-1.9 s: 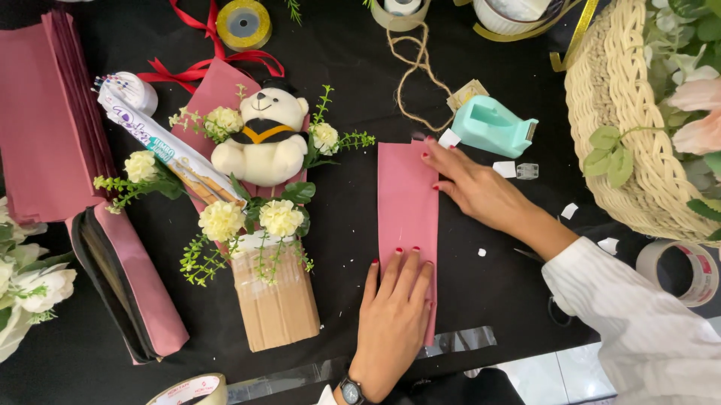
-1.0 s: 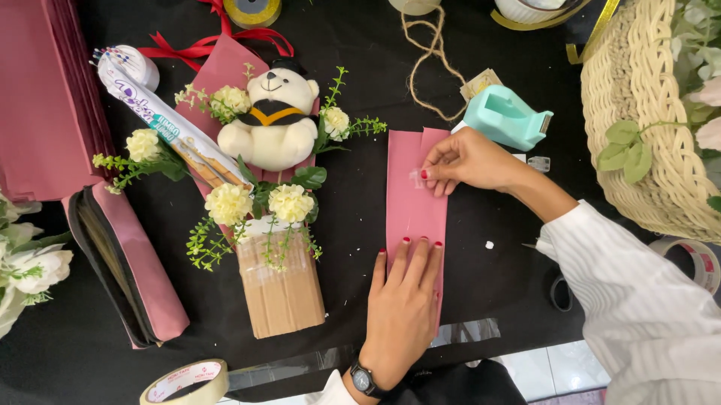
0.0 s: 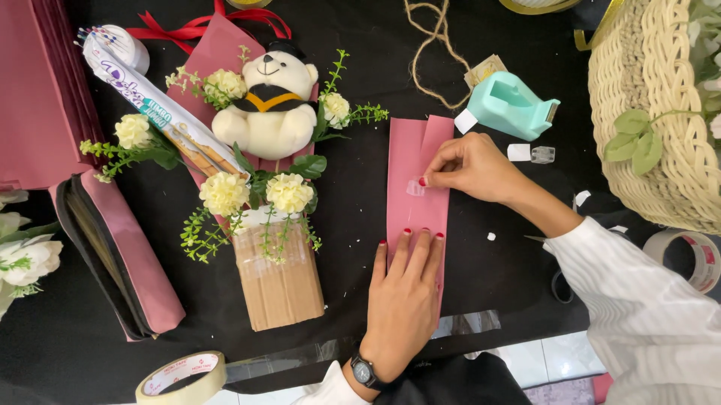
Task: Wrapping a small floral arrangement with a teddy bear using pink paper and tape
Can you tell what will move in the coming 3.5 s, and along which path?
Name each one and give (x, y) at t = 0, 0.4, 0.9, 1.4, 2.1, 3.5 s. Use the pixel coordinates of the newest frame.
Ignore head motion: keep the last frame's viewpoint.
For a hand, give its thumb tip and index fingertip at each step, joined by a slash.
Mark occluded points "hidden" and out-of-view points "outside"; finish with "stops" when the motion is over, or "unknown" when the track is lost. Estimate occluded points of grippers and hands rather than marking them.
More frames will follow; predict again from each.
teddy bear flower bouquet: (261, 175) (261, 175) (261, 175) (261, 175) (261, 175) (240, 180)
folded pink paper sheet: (417, 216) (416, 216) (415, 215) (415, 215) (416, 213) (437, 199)
small piece of clear tape: (416, 187) (414, 187) (415, 184) (416, 183) (415, 183) (438, 160)
left hand: (438, 281)/(439, 235) (437, 280)/(439, 236) (438, 282)/(439, 235) (438, 283)/(440, 236) (437, 282)/(436, 233) (258, 276)/(233, 243)
right hand: (424, 182)/(426, 182) (420, 183)/(425, 185) (414, 179)/(438, 161) (407, 190)/(434, 164) (437, 217)/(415, 195) (460, 189)/(458, 178)

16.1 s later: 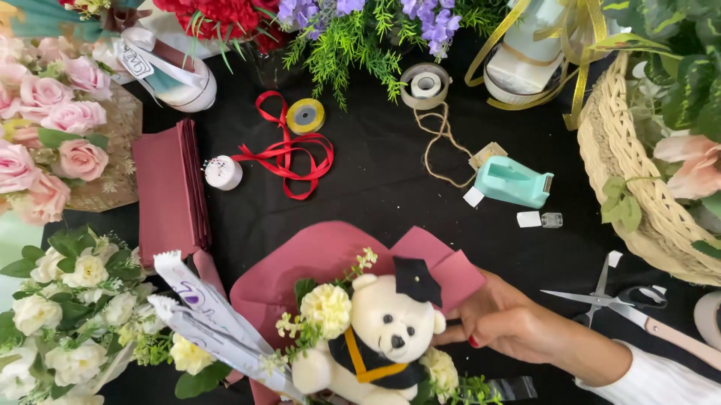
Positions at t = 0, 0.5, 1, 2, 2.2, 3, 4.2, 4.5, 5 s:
teddy bear flower bouquet: hidden hidden (336, 297) (347, 273) (347, 274) stops
folded pink paper sheet: (442, 273) (443, 283) (431, 215) (416, 200) (414, 199) (417, 197) stops
black-handled scissors: (599, 300) (599, 300) (599, 300) (599, 300) (582, 300) (580, 319) (540, 351) (527, 361) outside
small knife with pale handle: (659, 330) (659, 330) (659, 330) (659, 330) (607, 330) (597, 338) hidden hidden hidden
right hand: (475, 339)/(419, 276) (483, 346)/(418, 272) (459, 245)/(422, 216) (588, 334)/(593, 284) (613, 343)/(618, 304) (613, 364)/(624, 332) unknown

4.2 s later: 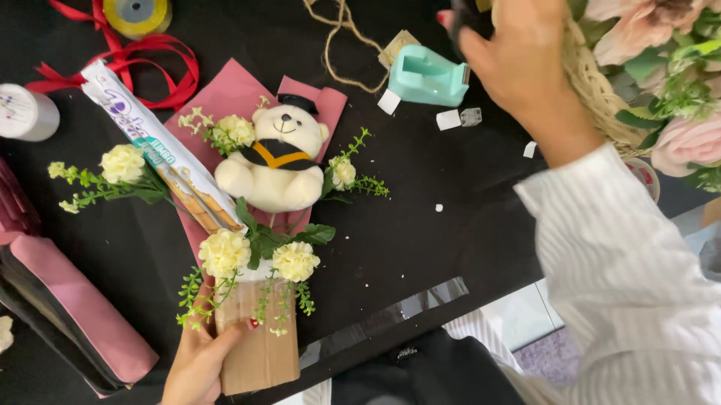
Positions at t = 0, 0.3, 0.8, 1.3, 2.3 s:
black-handled scissors: (484, 268) (479, 281) (476, 331) (462, 311) (536, 266)
short strip of clear tape: (456, 288) (456, 288) (456, 288) (456, 288) (518, 244)
left hand: (253, 322)/(218, 268) (250, 322)/(215, 279) (253, 322)/(217, 277) (248, 327)/(214, 283) (246, 330)/(213, 287)

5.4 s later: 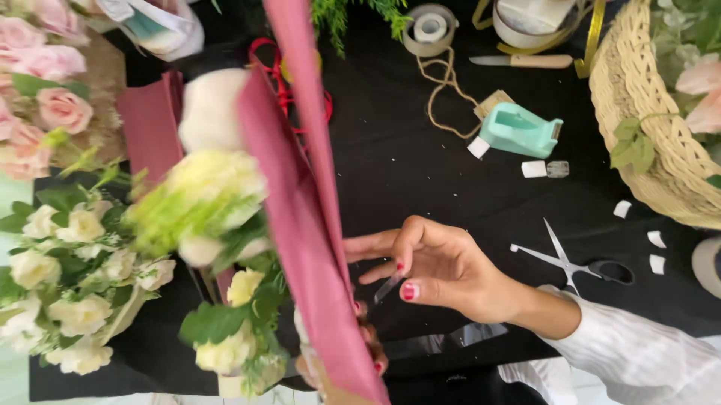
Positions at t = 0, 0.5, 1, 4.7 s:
teddy bear flower bouquet: hidden hidden (226, 241) (370, 237)
folded pink paper sheet: hidden hidden (279, 226) (486, 111)
short strip of clear tape: (388, 288) (353, 337) (362, 324) hidden
right hand: (405, 285)/(407, 274) (359, 324)/(358, 324) (384, 290)/(380, 315) (501, 239)/(465, 196)

